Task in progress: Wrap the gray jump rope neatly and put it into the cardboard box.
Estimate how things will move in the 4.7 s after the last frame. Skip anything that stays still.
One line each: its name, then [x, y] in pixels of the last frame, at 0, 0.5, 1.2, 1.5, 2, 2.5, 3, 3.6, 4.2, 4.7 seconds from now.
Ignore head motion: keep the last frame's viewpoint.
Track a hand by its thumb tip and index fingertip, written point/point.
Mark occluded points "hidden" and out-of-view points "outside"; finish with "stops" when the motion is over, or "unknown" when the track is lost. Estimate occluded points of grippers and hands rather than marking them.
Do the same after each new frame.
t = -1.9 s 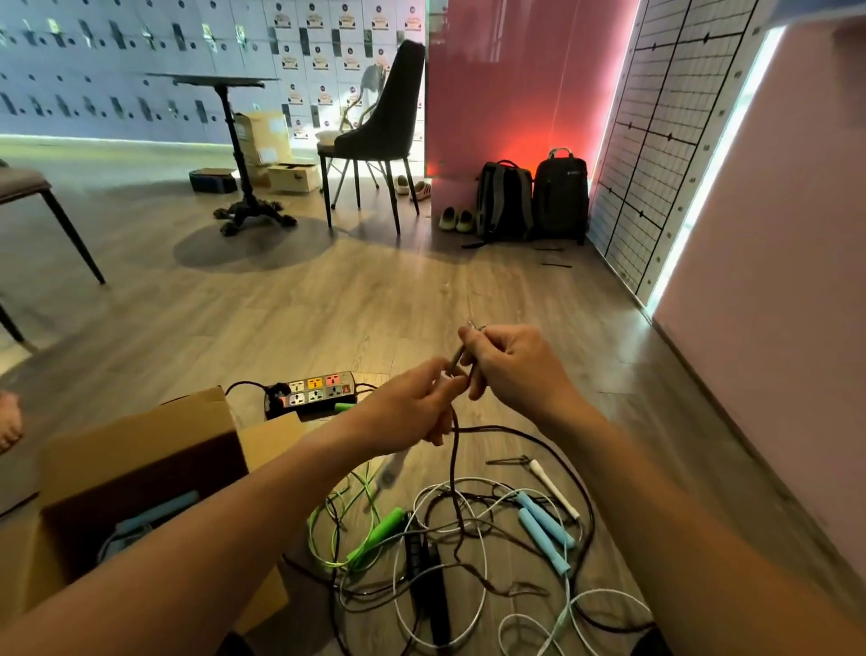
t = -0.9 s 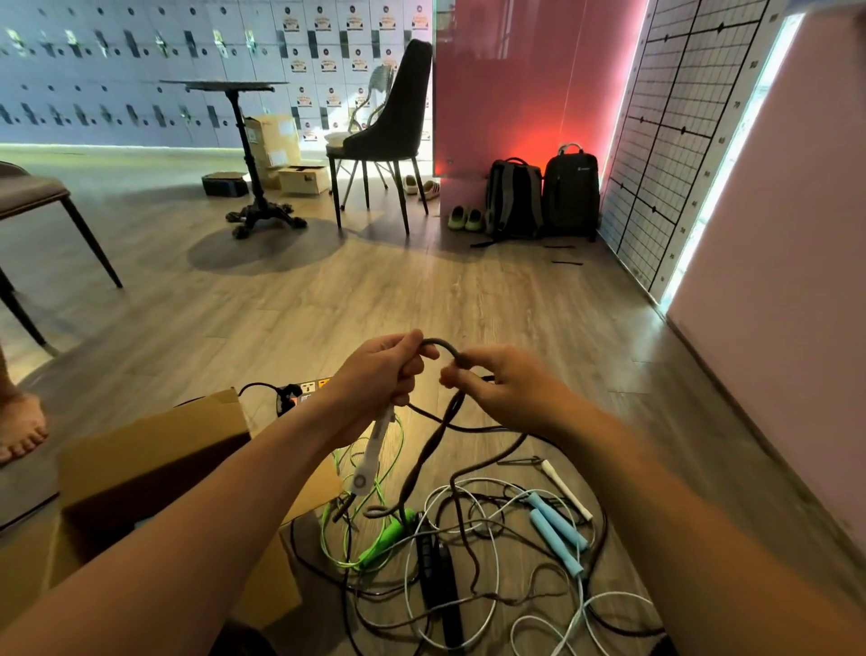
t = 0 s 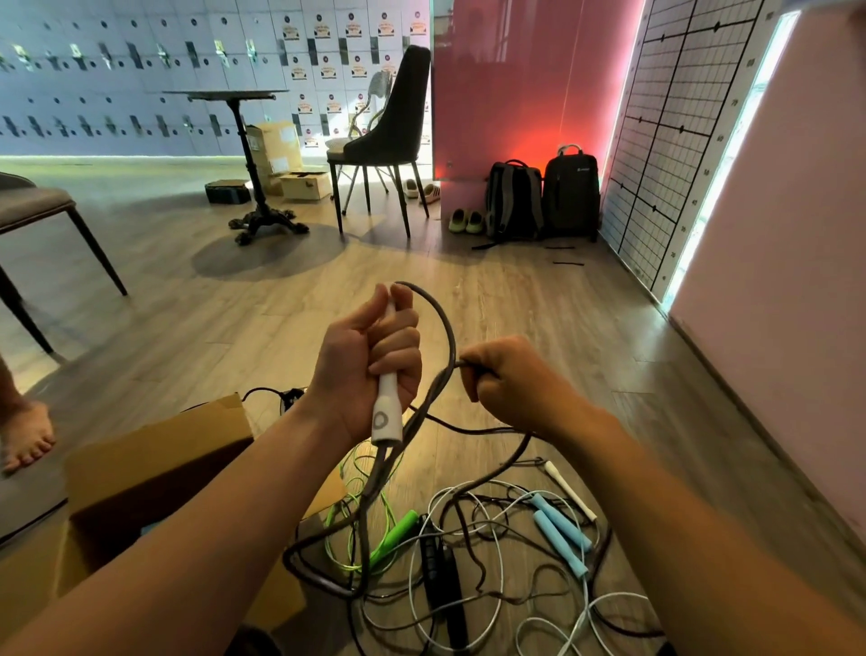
gray jump rope with white handles: [419, 419] [392, 384] [471, 353] [450, 401] [464, 342] [483, 372] [499, 356] [462, 350] [519, 351] [410, 330]
left hand: [393, 288]/[405, 296] [297, 276]/[305, 279] [462, 340]/[438, 392] [460, 338]/[450, 393] [437, 340]/[432, 369] [445, 359]/[422, 391] [440, 329]/[428, 373] [447, 320]/[450, 357] [487, 358]/[460, 411] [318, 265]/[336, 284]
right hand: [488, 376]/[470, 397] [515, 372]/[499, 393] [568, 367]/[543, 370] [462, 400]/[444, 364] [487, 320]/[474, 339] [488, 329]/[489, 334] [527, 331]/[530, 356] [473, 356]/[471, 350] [578, 289]/[566, 321] [502, 337]/[499, 338]

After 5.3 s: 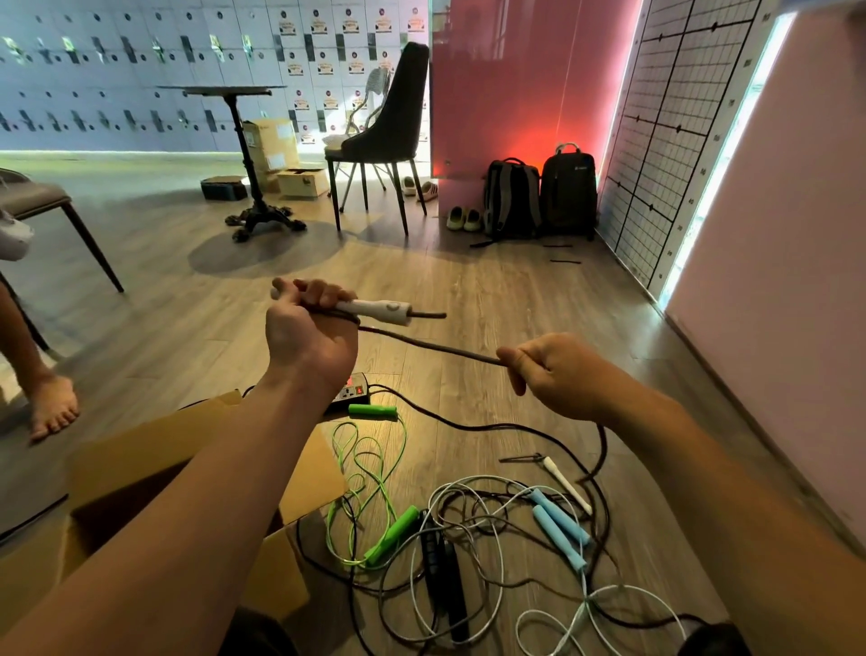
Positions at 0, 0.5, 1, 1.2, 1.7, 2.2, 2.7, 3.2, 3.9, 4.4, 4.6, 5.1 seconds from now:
gray jump rope with white handles: [406, 338] [421, 354] [448, 335] [424, 327] [409, 360] [488, 354] [423, 336] [357, 327] [376, 363] [436, 380] [414, 346] [357, 300]
left hand: [296, 275]/[302, 287] [415, 318]/[409, 352] [398, 267]/[410, 290] [322, 264]/[351, 266] [405, 300]/[412, 333] [490, 359]/[451, 427] [385, 273]/[388, 300] [283, 259]/[311, 274] [388, 324]/[389, 361] [450, 321]/[440, 385] [384, 265]/[403, 294] [302, 253]/[322, 265]
right hand: [499, 350]/[515, 393] [503, 328]/[498, 324] [526, 310]/[532, 358] [502, 341]/[514, 380] [480, 371]/[488, 369] [502, 345]/[527, 351] [480, 346]/[492, 384] [423, 383]/[446, 414] [445, 344]/[451, 352] [483, 309]/[489, 311] [469, 326]/[460, 320] [445, 372]/[442, 397]

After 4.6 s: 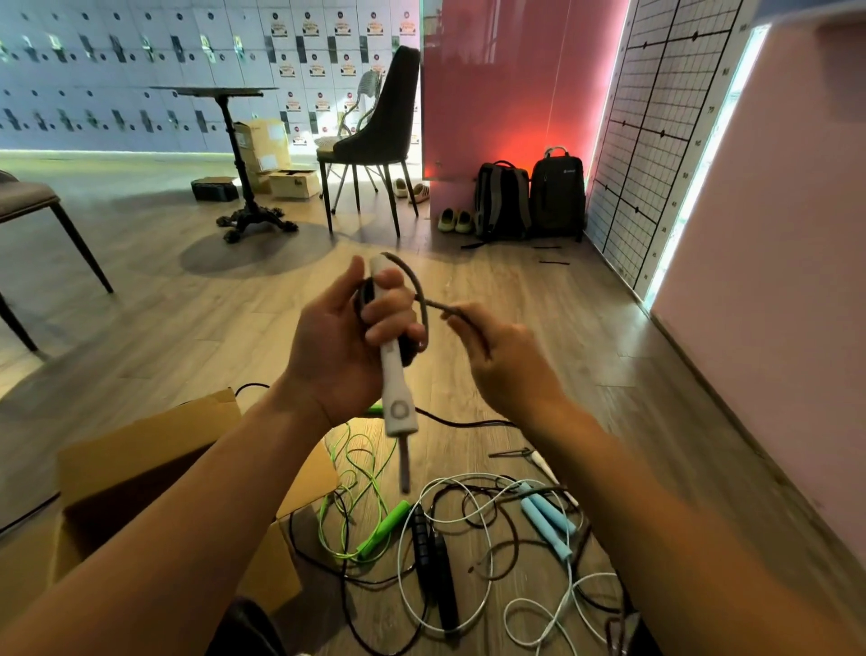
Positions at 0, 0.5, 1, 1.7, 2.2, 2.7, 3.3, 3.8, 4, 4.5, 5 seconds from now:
gray jump rope with white handles: [403, 338] [349, 295] [392, 341] [427, 354] [386, 334] [360, 304] [311, 311] [379, 329] [426, 361] [417, 359] [411, 344]
left hand: [374, 261]/[392, 288] [296, 250]/[315, 262] [410, 315]/[405, 357] [417, 286]/[415, 345] [318, 265]/[336, 279] [292, 284]/[309, 273] [242, 285]/[266, 286] [399, 320]/[393, 354] [446, 359]/[417, 397] [428, 321]/[413, 372] [419, 308]/[416, 350]
right hand: [455, 320]/[446, 314] [433, 363]/[430, 387] [449, 329]/[455, 335] [467, 315]/[472, 331] [450, 338]/[434, 340] [452, 347]/[444, 352] [445, 331]/[462, 363] [525, 280]/[529, 317] [553, 275]/[549, 307] [452, 364]/[449, 338] [456, 330]/[452, 341]

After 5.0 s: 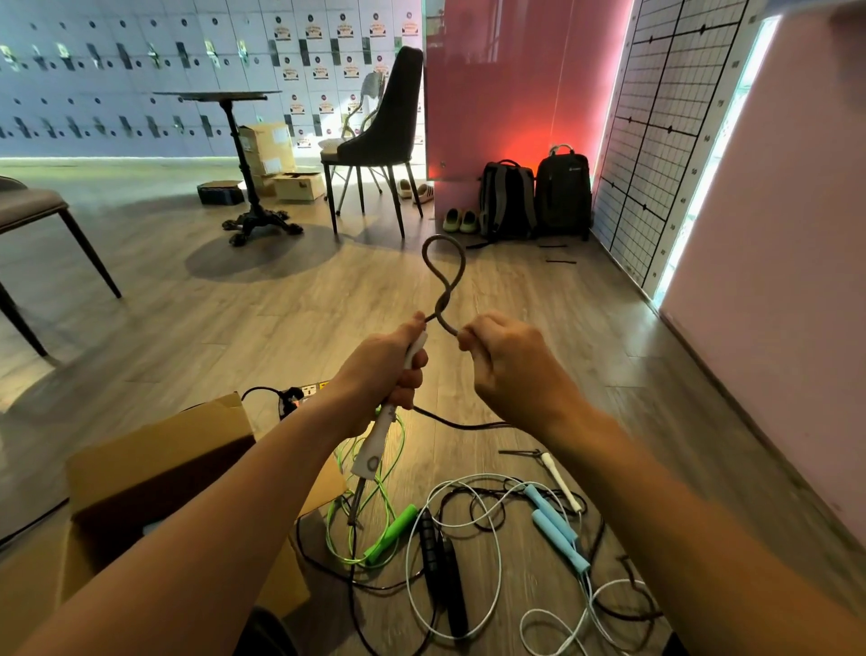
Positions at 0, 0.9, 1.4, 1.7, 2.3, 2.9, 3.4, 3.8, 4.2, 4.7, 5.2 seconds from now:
gray jump rope with white handles: [417, 349] [439, 367] [377, 305] [333, 292] [354, 300] [431, 335] [423, 346] [437, 321] [338, 307] [433, 399] [419, 334]
left hand: [424, 312]/[422, 356] [438, 319]/[425, 370] [326, 273]/[345, 275] [270, 271]/[291, 264] [389, 293]/[395, 304] [471, 321]/[455, 386] [385, 266]/[421, 330] [385, 267]/[421, 276] [313, 266]/[333, 271] [467, 353]/[454, 416] [390, 265]/[418, 313]
right hand: [463, 335]/[459, 345] [520, 344]/[490, 328] [445, 344]/[456, 362] [450, 337]/[450, 334] [436, 351]/[441, 346] [476, 316]/[489, 324] [505, 307]/[515, 305] [467, 343]/[467, 372] [458, 347]/[468, 391] [475, 352]/[479, 354] [492, 313]/[494, 367]

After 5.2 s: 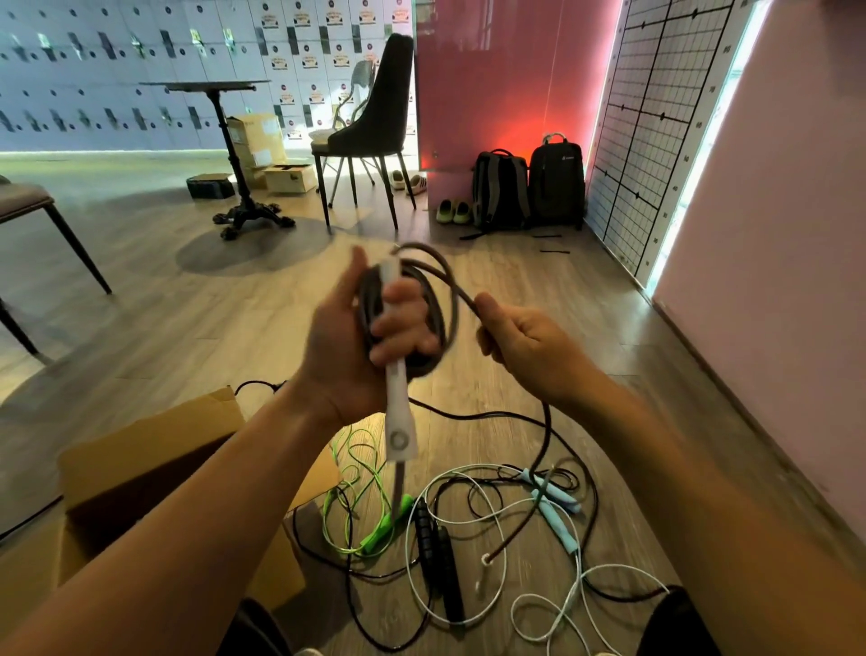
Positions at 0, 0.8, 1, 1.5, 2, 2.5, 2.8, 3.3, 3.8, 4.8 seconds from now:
gray jump rope with white handles: [406, 322] [382, 332] [418, 353] [404, 354] [375, 322] [295, 307] [273, 298] [423, 366] [426, 362] [338, 322]
left hand: [375, 252]/[402, 300] [417, 324]/[412, 360] [468, 367]/[429, 399] [386, 282]/[389, 349] [306, 257]/[338, 286] [230, 271]/[261, 281] [270, 260]/[296, 280] [467, 381]/[434, 413] [436, 306]/[435, 382] [353, 280]/[373, 309]
right hand: [479, 299]/[482, 354] [471, 325]/[469, 331] [467, 324]/[468, 328] [465, 352]/[465, 346] [475, 312]/[453, 346] [470, 333]/[476, 375] [434, 345]/[458, 381] [482, 305]/[477, 344] [488, 298]/[485, 330] [436, 397]/[442, 389]

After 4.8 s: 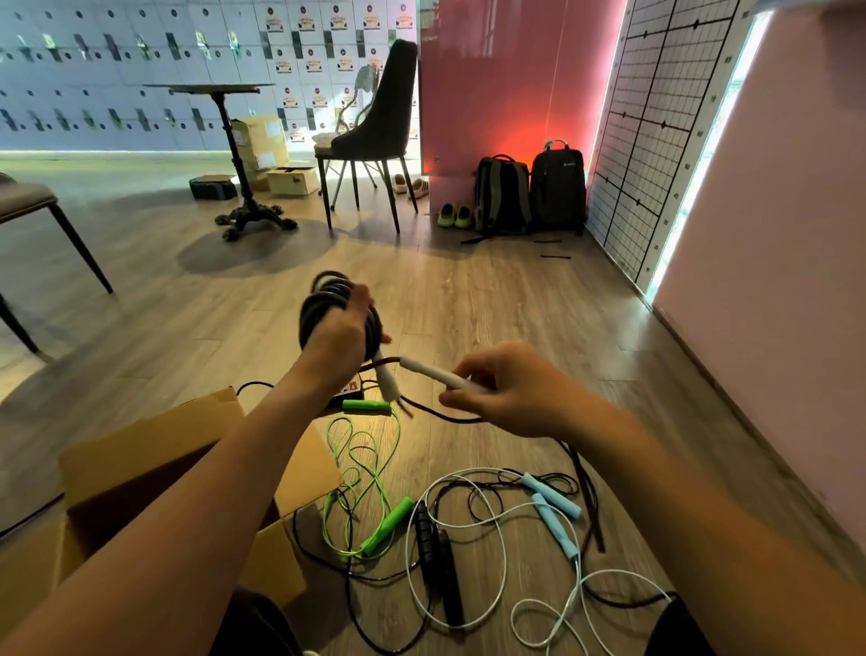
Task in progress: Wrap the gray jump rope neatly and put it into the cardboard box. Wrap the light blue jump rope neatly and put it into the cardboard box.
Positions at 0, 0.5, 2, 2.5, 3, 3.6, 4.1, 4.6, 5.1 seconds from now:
gray jump rope with white handles: [345, 325] [400, 407] [188, 483] [163, 486] [163, 560] [194, 592] [196, 576] stops
left hand: [360, 284]/[379, 312] [430, 384]/[408, 421] [161, 508]/[187, 407] [142, 489]/[160, 447] [147, 560]/[167, 523] [183, 586]/[190, 571] [187, 531]/[195, 520] [332, 492]/[335, 493] [429, 559]/[411, 550]
right hand: [442, 400]/[447, 393] [437, 367]/[437, 362] [235, 472]/[233, 475] [187, 472]/[189, 478] [181, 552]/[185, 554] [221, 565]/[226, 554] [229, 525]/[224, 527] [390, 490]/[379, 496] [433, 556]/[442, 544]

